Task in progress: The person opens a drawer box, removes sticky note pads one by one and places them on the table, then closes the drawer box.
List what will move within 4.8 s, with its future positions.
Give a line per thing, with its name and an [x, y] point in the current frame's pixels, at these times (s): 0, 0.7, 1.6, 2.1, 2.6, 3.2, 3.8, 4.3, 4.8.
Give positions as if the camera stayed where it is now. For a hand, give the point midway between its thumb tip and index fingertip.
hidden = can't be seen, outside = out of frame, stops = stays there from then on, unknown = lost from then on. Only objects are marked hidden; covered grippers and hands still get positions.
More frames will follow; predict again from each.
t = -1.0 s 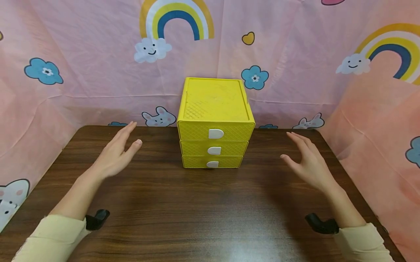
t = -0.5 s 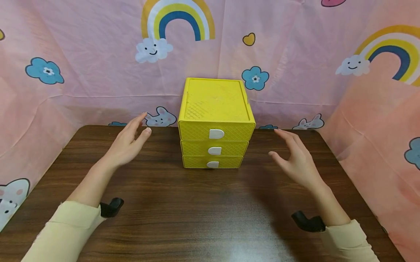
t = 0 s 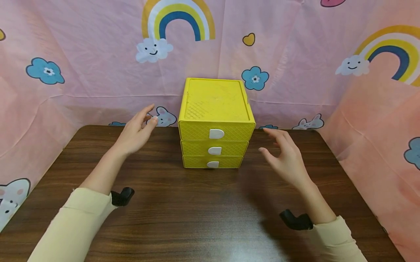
left hand: [151, 111] [159, 97] [175, 97] [178, 99] stops
right hand: [256, 140] [245, 137] [225, 136] [219, 136] [216, 134] [216, 133] [214, 133] [215, 135] [215, 138]

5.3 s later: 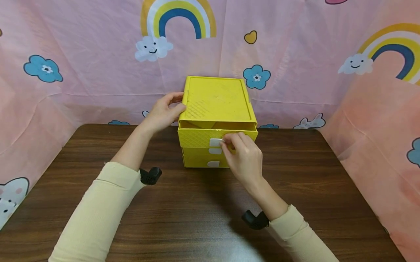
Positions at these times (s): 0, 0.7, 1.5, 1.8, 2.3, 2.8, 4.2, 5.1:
yellow plastic drawer with white handle: [217, 140] [218, 145] [218, 152] [218, 154] [218, 159] [218, 162] [220, 175] [220, 188]
right hand: [216, 142] [217, 146] [217, 154] [217, 156] [218, 160] [218, 164] [220, 177] [221, 190]

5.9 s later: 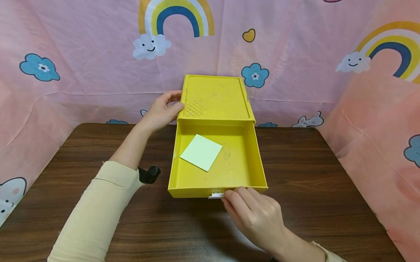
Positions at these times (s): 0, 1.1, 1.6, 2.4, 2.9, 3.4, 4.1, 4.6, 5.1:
right hand: [219, 195] [217, 199] [219, 201] [222, 194] [222, 180] [215, 159] [203, 145] [198, 140] [197, 146]

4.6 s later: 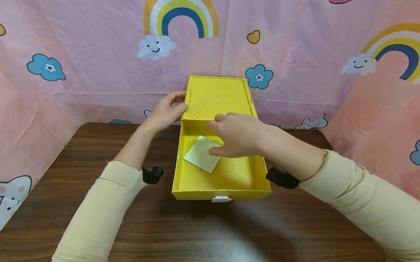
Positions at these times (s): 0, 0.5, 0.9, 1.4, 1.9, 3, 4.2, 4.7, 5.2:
pale green sticky note pad: [204, 154] [204, 154] [204, 154] [201, 153] [199, 153] [200, 154] [204, 150] [212, 144] [230, 139]
right hand: [202, 141] [200, 147] [200, 153] [200, 155] [199, 155] [200, 155] [202, 150] [209, 144] [225, 140]

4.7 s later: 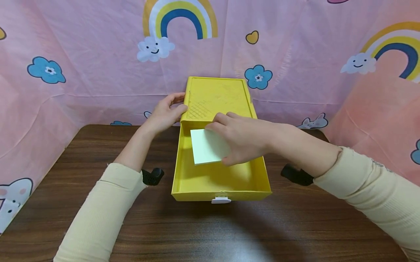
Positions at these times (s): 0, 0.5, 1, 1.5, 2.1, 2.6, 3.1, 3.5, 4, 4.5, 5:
pale green sticky note pad: [210, 146] [228, 141] [247, 134] [266, 138] [279, 139] [279, 146] [274, 153] [270, 160] [271, 163] [270, 168] [269, 172]
right hand: [208, 145] [224, 141] [243, 136] [261, 140] [275, 140] [274, 147] [269, 153] [264, 160] [261, 163] [258, 169] [253, 172]

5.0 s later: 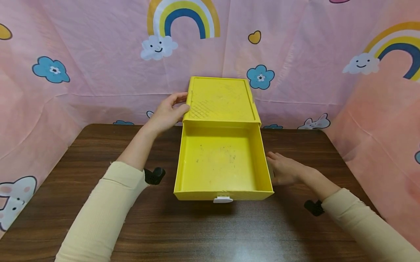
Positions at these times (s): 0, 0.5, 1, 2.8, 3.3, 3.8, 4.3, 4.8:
right hand: [255, 172] [255, 174] [252, 173] [254, 175] [253, 167] [255, 160] [258, 154] [261, 148]

